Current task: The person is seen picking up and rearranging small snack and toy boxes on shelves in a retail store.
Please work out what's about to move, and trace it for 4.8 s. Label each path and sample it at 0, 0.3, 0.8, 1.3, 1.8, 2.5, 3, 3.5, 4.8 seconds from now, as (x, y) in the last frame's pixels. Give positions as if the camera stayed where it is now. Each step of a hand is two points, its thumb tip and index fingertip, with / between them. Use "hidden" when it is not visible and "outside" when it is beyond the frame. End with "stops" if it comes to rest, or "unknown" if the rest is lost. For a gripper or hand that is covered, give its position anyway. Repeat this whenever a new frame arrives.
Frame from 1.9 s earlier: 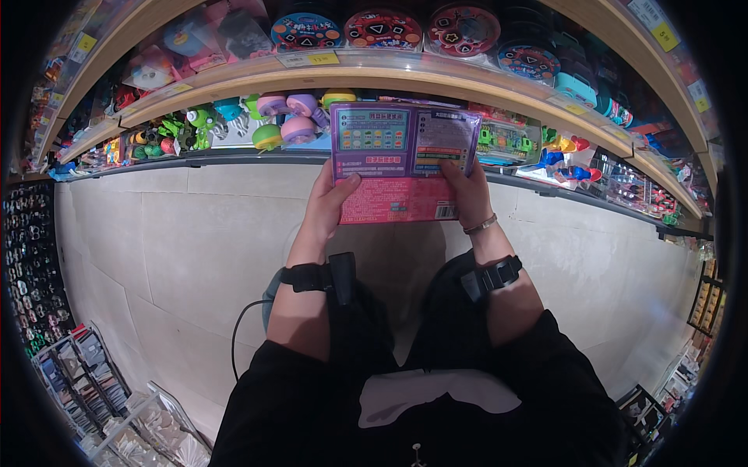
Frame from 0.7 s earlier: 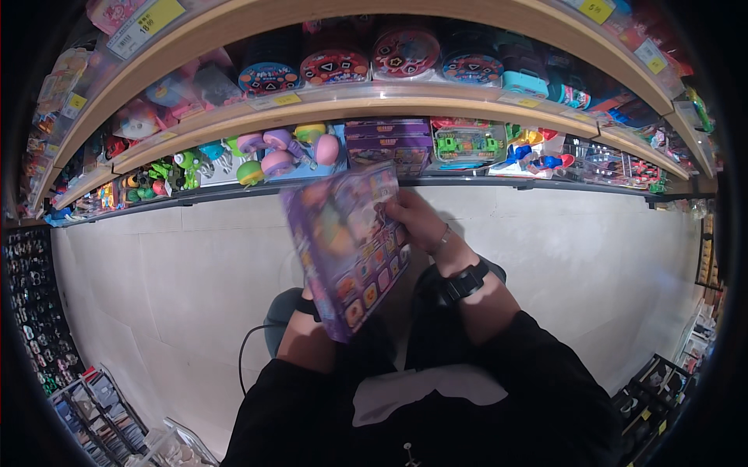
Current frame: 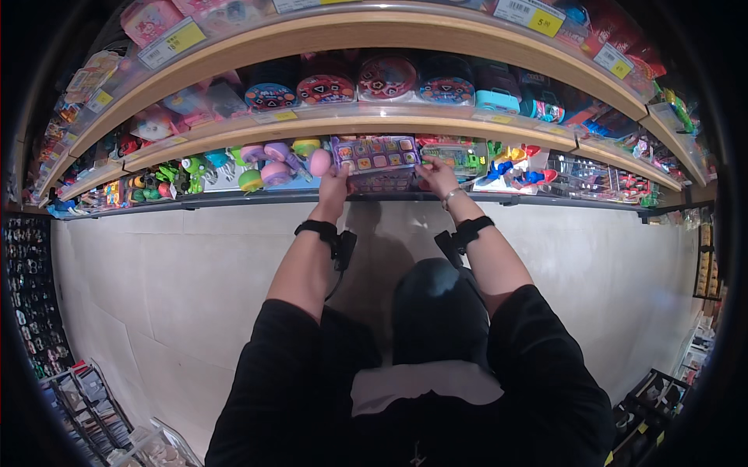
pink and purple toy fan: (318, 162) (318, 162) (318, 162) (318, 162) (318, 162) (318, 162) (320, 164) (338, 185) (396, 205)
left hand: (348, 163)/(351, 168) (359, 171)/(351, 158) (347, 169)/(333, 156) (348, 173)/(338, 158) (336, 177)/(333, 165) (318, 303)/(314, 295) (336, 305)/(335, 308) (294, 236)/(282, 222) (366, 235)/(352, 211)
right hand: (415, 165)/(420, 159) (413, 175)/(419, 162) (409, 179)/(406, 164) (416, 179)/(410, 154) (419, 201)/(413, 184) (368, 259)/(366, 231) (316, 178)/(325, 154) (342, 195)/(338, 168) (389, 205)/(362, 198)

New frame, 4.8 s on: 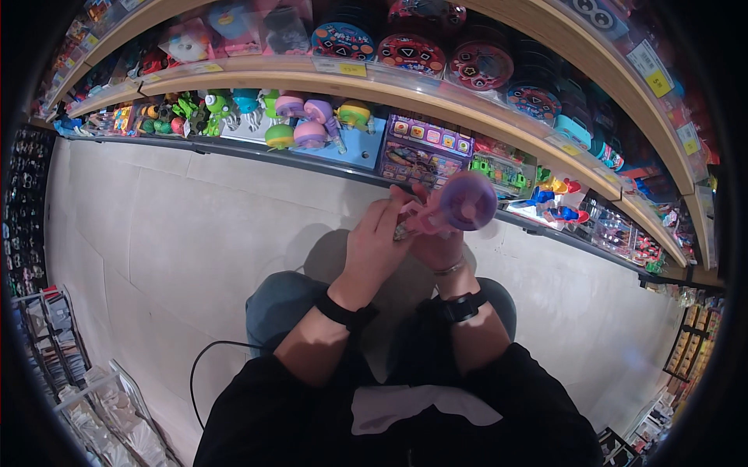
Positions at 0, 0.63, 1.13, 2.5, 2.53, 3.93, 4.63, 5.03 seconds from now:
right hand: (448, 204)/(420, 188) (445, 231)/(401, 207) unknown

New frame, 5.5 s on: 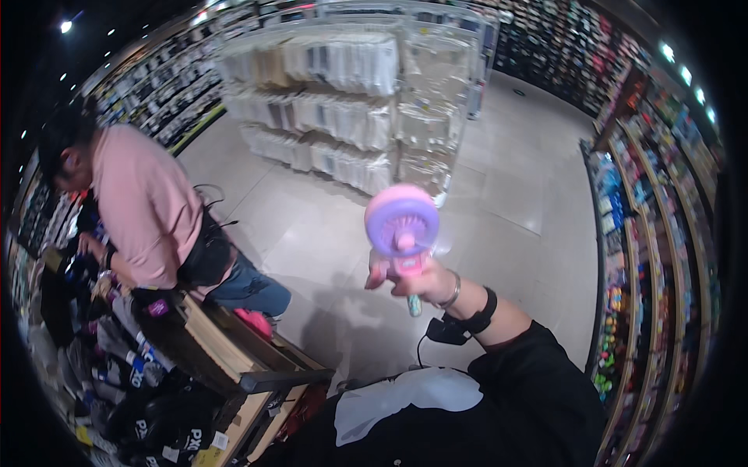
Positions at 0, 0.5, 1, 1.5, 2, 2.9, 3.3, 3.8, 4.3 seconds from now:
pink and purple toy fan: (402, 230) (603, 307) (628, 312) (621, 339) (616, 405) outside outside (644, 436) hidden
right hand: (392, 292)/(372, 270) (578, 337)/(586, 315) (602, 316)/(609, 305) (606, 327)/(611, 324) (611, 384)/(617, 382) outside/(602, 462) (612, 456)/(616, 452) (645, 422)/(645, 420) (651, 432)/(652, 425)

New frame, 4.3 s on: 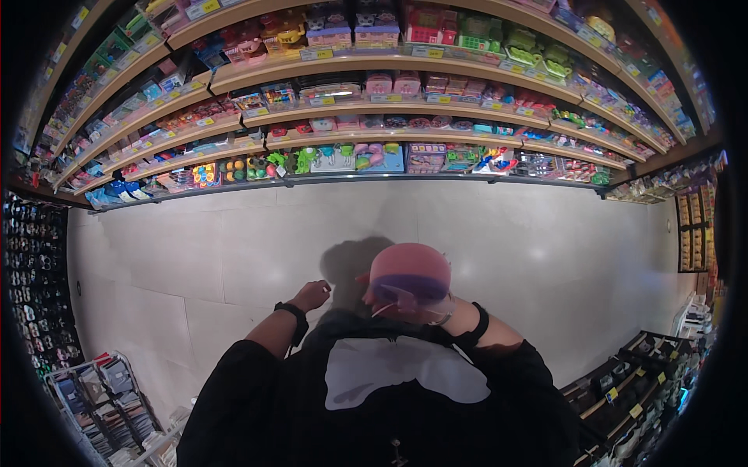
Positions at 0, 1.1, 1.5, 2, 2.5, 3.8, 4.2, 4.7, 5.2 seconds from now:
pink and purple toy fan: (409, 280) (350, 169) (363, 170) (404, 159) (354, 164) (355, 153) (356, 154) (360, 158) (357, 162)
green and yellow toy fan: (362, 163) (362, 163) (362, 163) (363, 162) hidden (401, 154) (398, 156) (399, 157) (388, 156)
left hand: (330, 290)/(331, 288) (351, 167)/(355, 157) (368, 171)/(364, 162) (360, 164)/(360, 165) (359, 175)/(359, 161) (358, 160)/(349, 146) (357, 159)/(352, 148) (357, 164)/(359, 153) (350, 168)/(357, 151)
right hand: (384, 308)/(363, 275) (350, 189)/(348, 174) (359, 184)/(364, 161) (402, 164)/(412, 153) (369, 174)/(368, 153) (401, 160)/(400, 146) (401, 165)/(397, 151) (403, 165)/(400, 152) (384, 157)/(386, 145)

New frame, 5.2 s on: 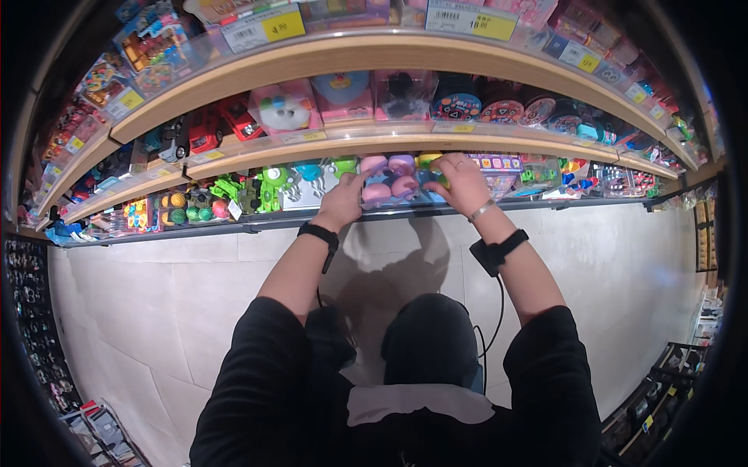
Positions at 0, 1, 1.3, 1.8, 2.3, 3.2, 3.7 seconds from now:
pink box with black toy: (404, 95) (392, 104) (401, 93) (410, 95) (401, 101) stops
left hand: (357, 206)/(370, 172) (315, 132)/(301, 109) (303, 138)/(286, 103) (301, 139)/(289, 101) (280, 115)/(262, 108) (250, 150)/(243, 140) (303, 204)/(303, 203)
right hand: (432, 187)/(437, 162) (381, 100)/(386, 74) (368, 103)/(370, 82) (372, 108)/(376, 80) (397, 89)/(387, 70) (413, 176)/(412, 159) (360, 239)/(361, 229)

